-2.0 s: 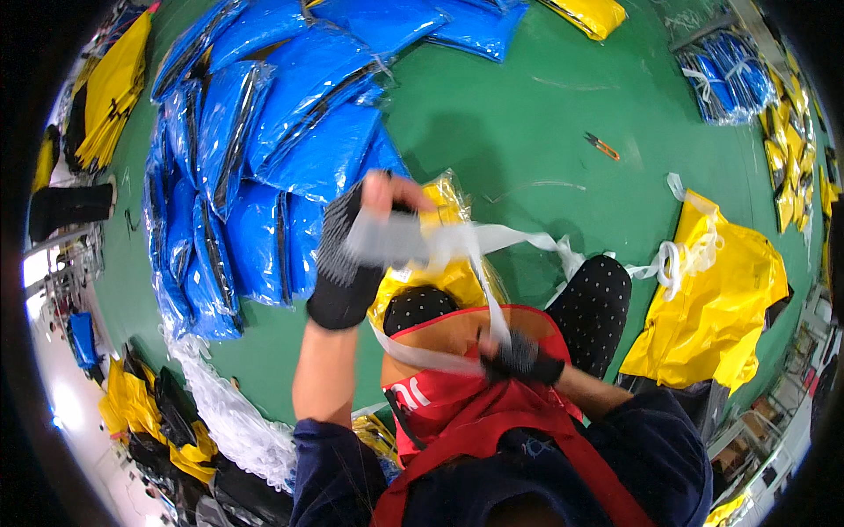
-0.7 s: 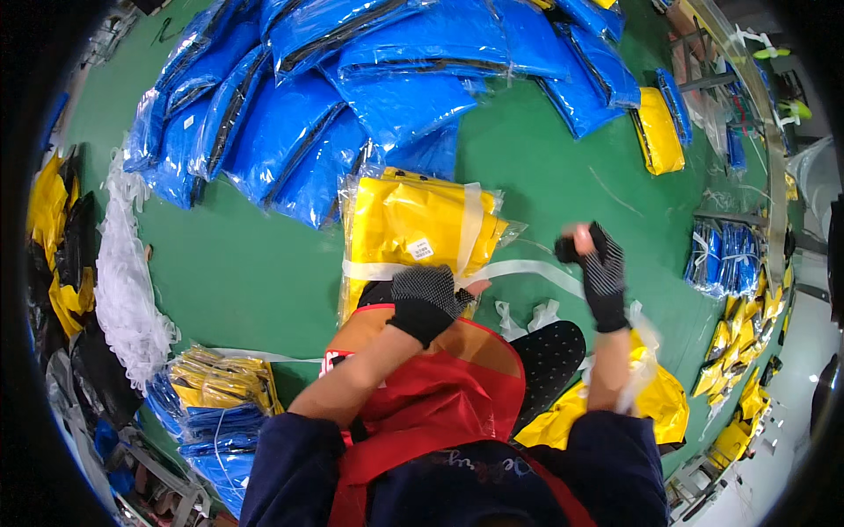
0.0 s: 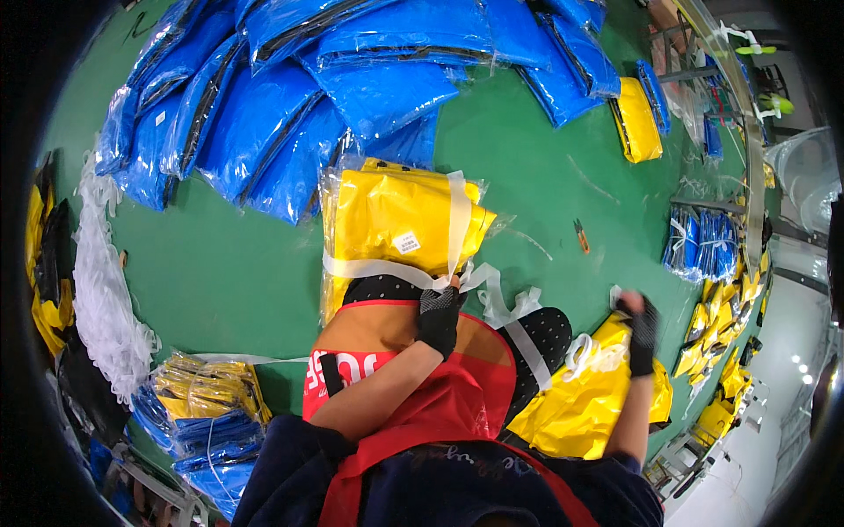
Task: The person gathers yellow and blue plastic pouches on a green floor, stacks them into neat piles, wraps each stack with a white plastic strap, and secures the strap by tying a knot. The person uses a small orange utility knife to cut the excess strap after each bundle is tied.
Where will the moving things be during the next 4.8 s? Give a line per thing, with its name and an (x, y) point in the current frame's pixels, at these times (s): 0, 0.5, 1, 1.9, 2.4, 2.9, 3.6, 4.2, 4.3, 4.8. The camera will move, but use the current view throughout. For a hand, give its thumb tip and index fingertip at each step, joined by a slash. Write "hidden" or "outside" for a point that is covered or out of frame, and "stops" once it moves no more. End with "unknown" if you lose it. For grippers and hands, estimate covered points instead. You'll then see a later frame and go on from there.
stack of yellow plastic pouches: (402, 227) (402, 227) (402, 227) (391, 253) (396, 256) (370, 284) (366, 275) stops
white plastic strap: (451, 279) (417, 285) (396, 288) (368, 288) (414, 272) (369, 285) (429, 389) (384, 286) (370, 278) (451, 413)
left hand: (453, 279)/(456, 275) (399, 302)/(415, 309) (351, 358)/(351, 358) (381, 348)/(379, 347) (364, 341)/(360, 335) (314, 363)/(310, 354) (315, 393)/(309, 389) (296, 388)/(303, 379) (280, 368)/(281, 353) (349, 455)/(363, 458)
right hand: (616, 311)/(614, 304) (501, 205)/(472, 237) (388, 152)/(404, 178) (401, 170)/(397, 158) (402, 159)/(407, 173) (471, 225)/(457, 235) (475, 260)/(479, 278) (530, 277)/(529, 298) (532, 245)/(535, 272) (482, 339)/(480, 318)

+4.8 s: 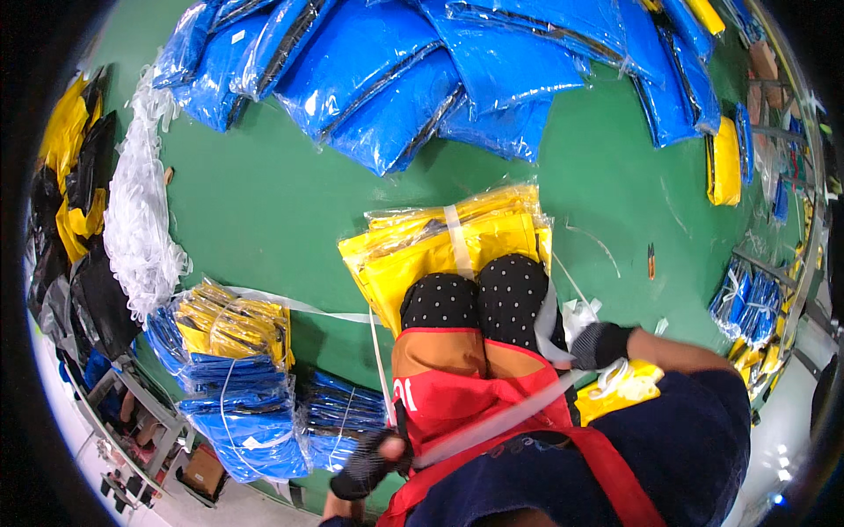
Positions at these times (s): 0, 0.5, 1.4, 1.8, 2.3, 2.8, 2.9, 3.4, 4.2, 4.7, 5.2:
white plastic strap: (508, 415) (431, 300) (446, 237) (460, 235) (457, 234) (461, 237) (464, 234) (461, 233) (464, 240) (383, 389) (363, 306)
left hand: (395, 441)/(405, 444) (475, 307)/(473, 306) (442, 225)/(432, 219) (452, 220)/(447, 215) (442, 222)/(432, 211) (457, 226)/(457, 229) (458, 228)/(460, 229) (455, 235)/(460, 226) (351, 410)/(333, 382) (354, 379)/(361, 380) (310, 327)/(326, 330)
right hand: (552, 344)/(552, 321) (404, 297)/(417, 298) (442, 221)/(461, 214) (469, 218)/(465, 210) (459, 219)/(456, 216) (460, 216)/(454, 210) (463, 213)/(456, 206) (464, 222)/(469, 217) (480, 273)/(490, 272) (397, 313)/(412, 309) (375, 299)/(386, 292)

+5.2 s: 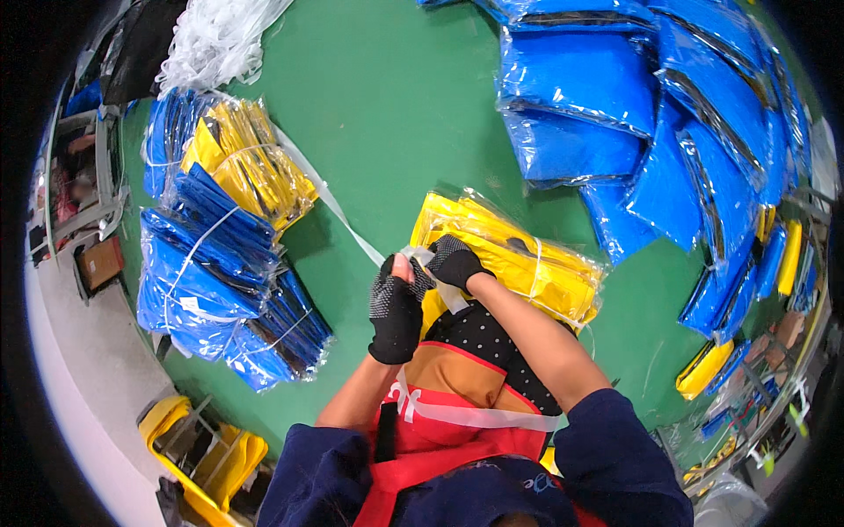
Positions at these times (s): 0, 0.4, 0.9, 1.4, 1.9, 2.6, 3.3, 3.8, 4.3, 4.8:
white plastic strap: (425, 263) (403, 244) (480, 271) (442, 244) (448, 262) (452, 243) (417, 243) (413, 259) (427, 272) (435, 269)
left hand: (385, 250)/(397, 265) (380, 229)/(387, 244) (435, 193)/(441, 162) (401, 272)/(405, 265) (415, 260)/(426, 264) (405, 227)/(411, 252) (413, 249)/(424, 255) (368, 252)/(390, 227) (426, 277)/(430, 267) (436, 276)/(437, 269)
right hand: (424, 259)/(433, 260) (430, 255)/(434, 261) (418, 259)/(415, 264) (421, 257)/(422, 263) (426, 264)/(434, 260) (436, 252)/(452, 274) (417, 271)/(430, 266) (426, 275)/(433, 274) (426, 271)/(430, 274) (434, 281)/(433, 277)

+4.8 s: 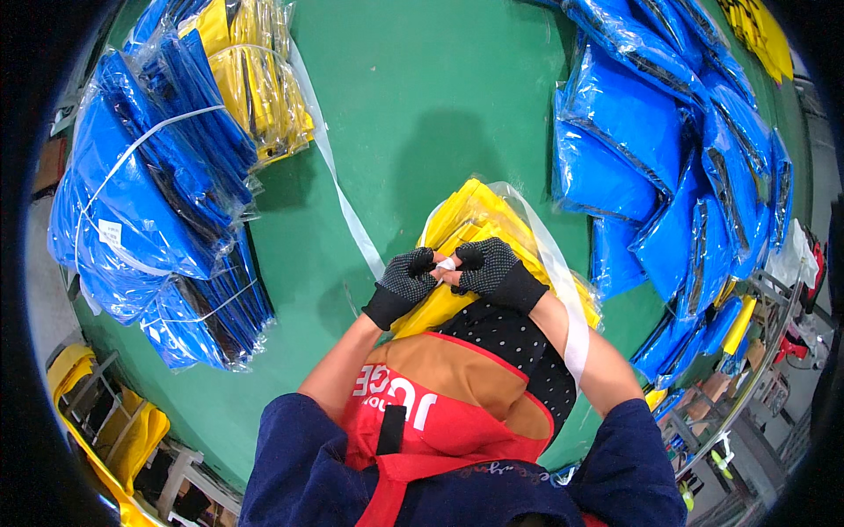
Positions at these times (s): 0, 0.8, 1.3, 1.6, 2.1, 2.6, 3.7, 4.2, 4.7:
white plastic strap: (446, 265) (449, 257) (443, 263) (447, 258) (441, 248) (437, 261) (449, 239) (450, 251) (423, 247)
left hand: (440, 274)/(443, 266) (443, 266)/(438, 256) (441, 259)/(437, 256) (441, 262)/(435, 257) (433, 262)/(425, 244) (421, 249)/(431, 244) (438, 268)/(415, 258) (429, 222)/(430, 245) (423, 235)/(427, 260)
right hand: (448, 279)/(445, 274) (454, 254)/(452, 238) (456, 265)/(457, 260) (453, 256)/(458, 255) (452, 250)/(450, 248) (457, 279)/(456, 269) (466, 235)/(461, 247) (465, 255)/(469, 263) (425, 199)/(430, 193)

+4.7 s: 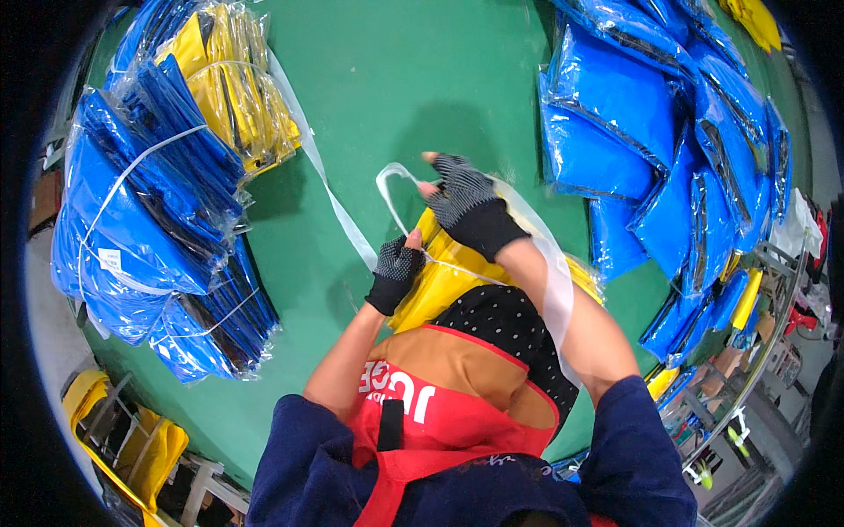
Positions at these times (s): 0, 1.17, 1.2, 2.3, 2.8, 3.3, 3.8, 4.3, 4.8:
white plastic strap: (415, 244) (441, 250) (442, 249) (433, 260) (429, 268) (431, 264) (498, 415) (512, 257) (498, 282)
left hand: (415, 231)/(422, 255) (435, 269)/(434, 259) (437, 268)/(436, 259) (427, 261)/(424, 256) (377, 219)/(375, 228) (407, 223)/(398, 195) (405, 350)/(454, 350) (365, 188)/(369, 182) unknown
right hand: (411, 196)/(416, 189) (442, 266)/(449, 275) (444, 268)/(450, 275) (443, 260)/(443, 255) (474, 284)/(468, 273) (526, 294)/(517, 272) (618, 443)/(588, 437) (591, 299)/(561, 295) (573, 340)/(557, 321)

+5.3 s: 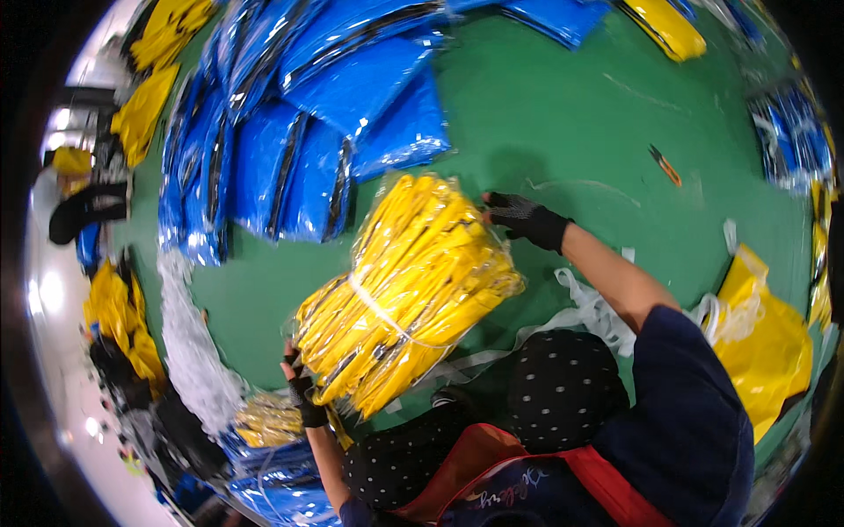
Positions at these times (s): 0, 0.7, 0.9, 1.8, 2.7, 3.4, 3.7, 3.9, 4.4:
white plastic strap: (382, 314) (388, 272) (384, 235) (408, 296) (408, 296) (365, 320) (359, 333) stops
small orange snips: (666, 166) (666, 166) (666, 166) (666, 166) (646, 163) (315, 420) (332, 418) (338, 422) (325, 419)
left hand: (280, 364)/(295, 340) (294, 348)/(320, 321) (314, 327)/(324, 314) (397, 354)/(359, 314) (340, 381)/(329, 369) (363, 364)/(349, 351) (339, 375)/(350, 375) (339, 383)/(350, 379) (340, 384)/(352, 378)
right hand: (483, 213)/(483, 205) (484, 199)/(484, 207) (490, 202)/(506, 211) (456, 291)/(439, 240) (634, 159)/(634, 151) (343, 380)/(351, 372) (352, 375)/(370, 388) (357, 383)/(375, 395) (346, 379)/(360, 392)

